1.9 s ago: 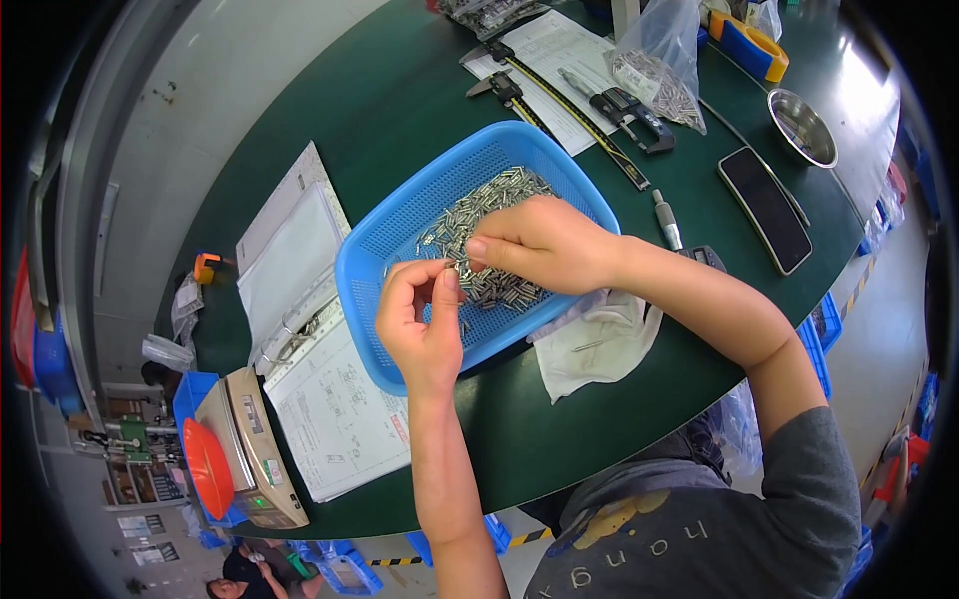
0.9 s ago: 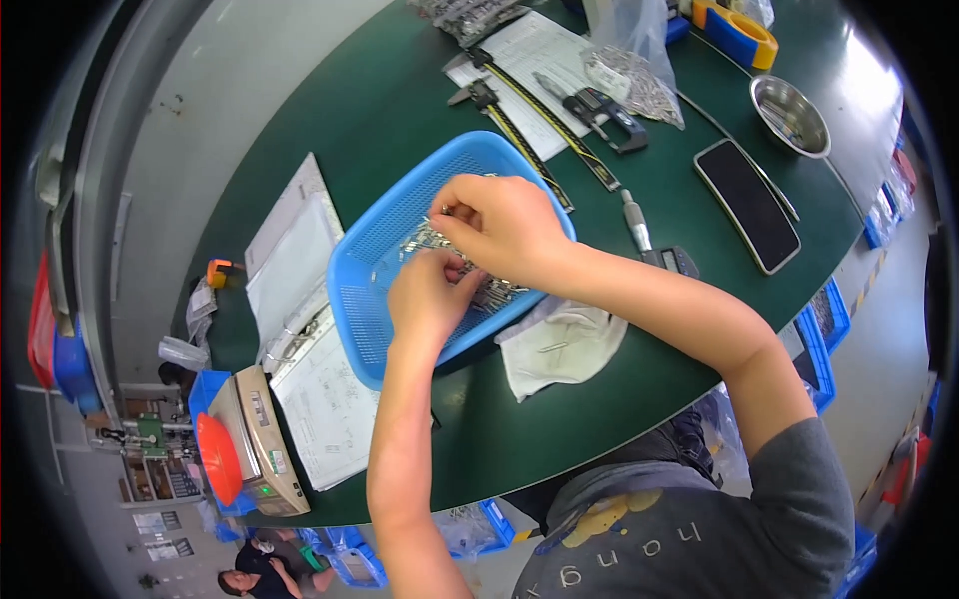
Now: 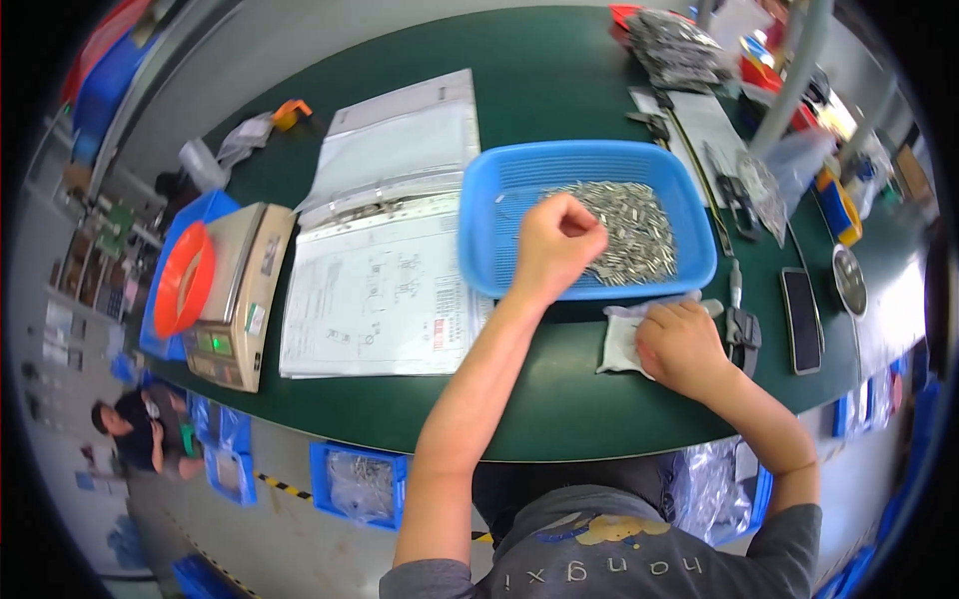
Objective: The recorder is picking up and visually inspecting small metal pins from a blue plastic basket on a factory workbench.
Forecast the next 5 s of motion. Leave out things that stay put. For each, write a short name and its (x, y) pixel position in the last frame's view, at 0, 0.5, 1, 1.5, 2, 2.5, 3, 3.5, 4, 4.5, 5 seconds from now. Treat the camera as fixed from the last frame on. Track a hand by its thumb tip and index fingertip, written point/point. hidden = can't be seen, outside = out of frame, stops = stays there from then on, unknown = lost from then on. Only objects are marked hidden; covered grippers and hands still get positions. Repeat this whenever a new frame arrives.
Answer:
thin steel gauge pin: hidden hidden (615, 226) (612, 230) (602, 227) (607, 214) (605, 213) (602, 220) (598, 227) (630, 191) (624, 190)
small hollow metal pin: hidden hidden (586, 234) (583, 236) (579, 231) (582, 219) (576, 223) (571, 219) (575, 230) hidden hidden
left hand: (603, 232)/(590, 231) (596, 227)/(589, 224) (587, 239)/(578, 236) (586, 240)/(577, 237) (583, 237)/(573, 235) (574, 224)/(576, 211) (568, 225)/(573, 220) (560, 216)/(564, 211) (570, 225)/(570, 219) (551, 253)/(547, 247) (581, 250)/(574, 247)
right hand: (649, 349)/(652, 345) (663, 318)/(663, 300) (615, 238)/(627, 226) (611, 246)/(624, 234) (609, 244)/(620, 237) (613, 226)/(623, 216) (612, 226)/(618, 219) unknown

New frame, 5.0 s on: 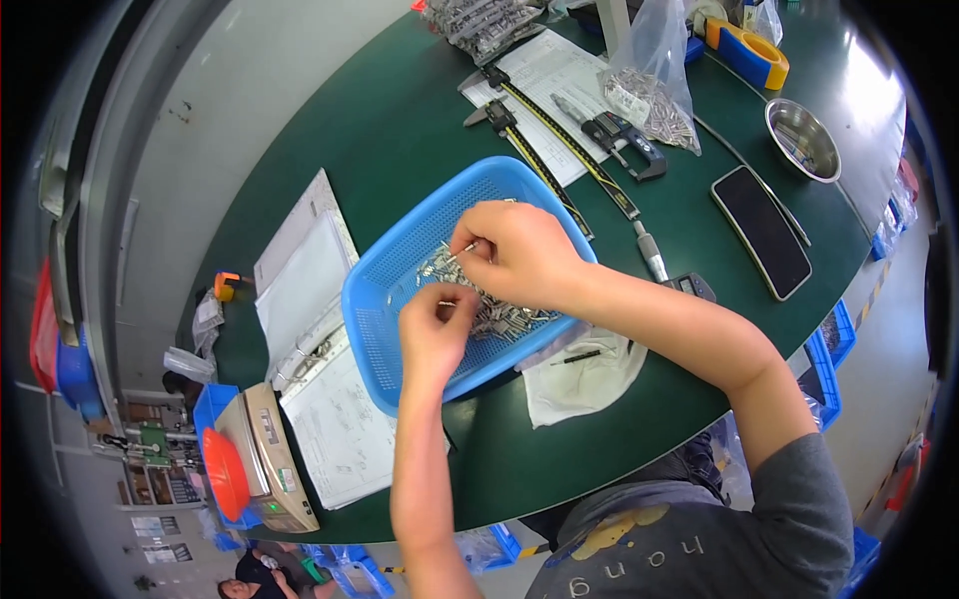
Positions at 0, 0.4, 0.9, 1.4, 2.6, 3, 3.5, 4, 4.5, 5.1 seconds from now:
thin steel gauge pin: (460, 253) (442, 287) (441, 294) (441, 292) (451, 253) (446, 262) (442, 277) (439, 285) (439, 291) (441, 281)
left hand: (479, 307)/(472, 307) (426, 303)/(429, 294) (430, 303)/(429, 293) (418, 304)/(421, 295) (474, 314)/(472, 301) (480, 317)/(480, 314) (417, 294)/(420, 287) (437, 299)/(430, 294) (444, 300)/(431, 296) (432, 299)/(430, 291)
right hand: (471, 256)/(468, 249) (463, 279)/(460, 277) (463, 282)/(457, 282) (464, 283)/(458, 279) (469, 250)/(463, 245) (468, 259)/(463, 252) (464, 274)/(460, 269) (464, 280)/(457, 276) (462, 285)/(455, 282) (464, 273)/(460, 271)

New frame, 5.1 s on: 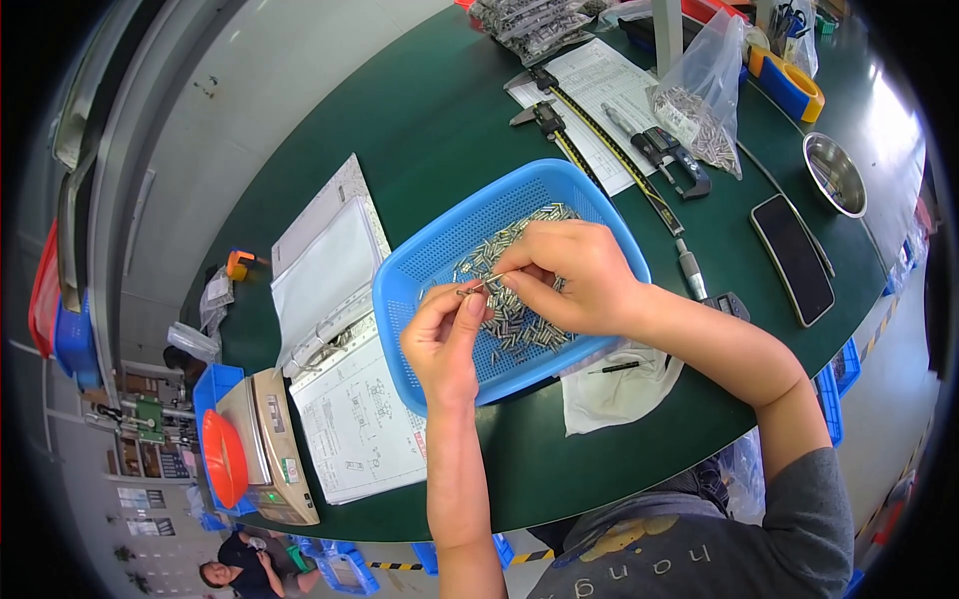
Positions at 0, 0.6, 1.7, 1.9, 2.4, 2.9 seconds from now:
left hand: (478, 297)/(476, 288) (484, 298)/(478, 285) (485, 298)/(482, 293) (486, 302)/(481, 286) (484, 305)/(482, 293) (458, 303)/(462, 277)

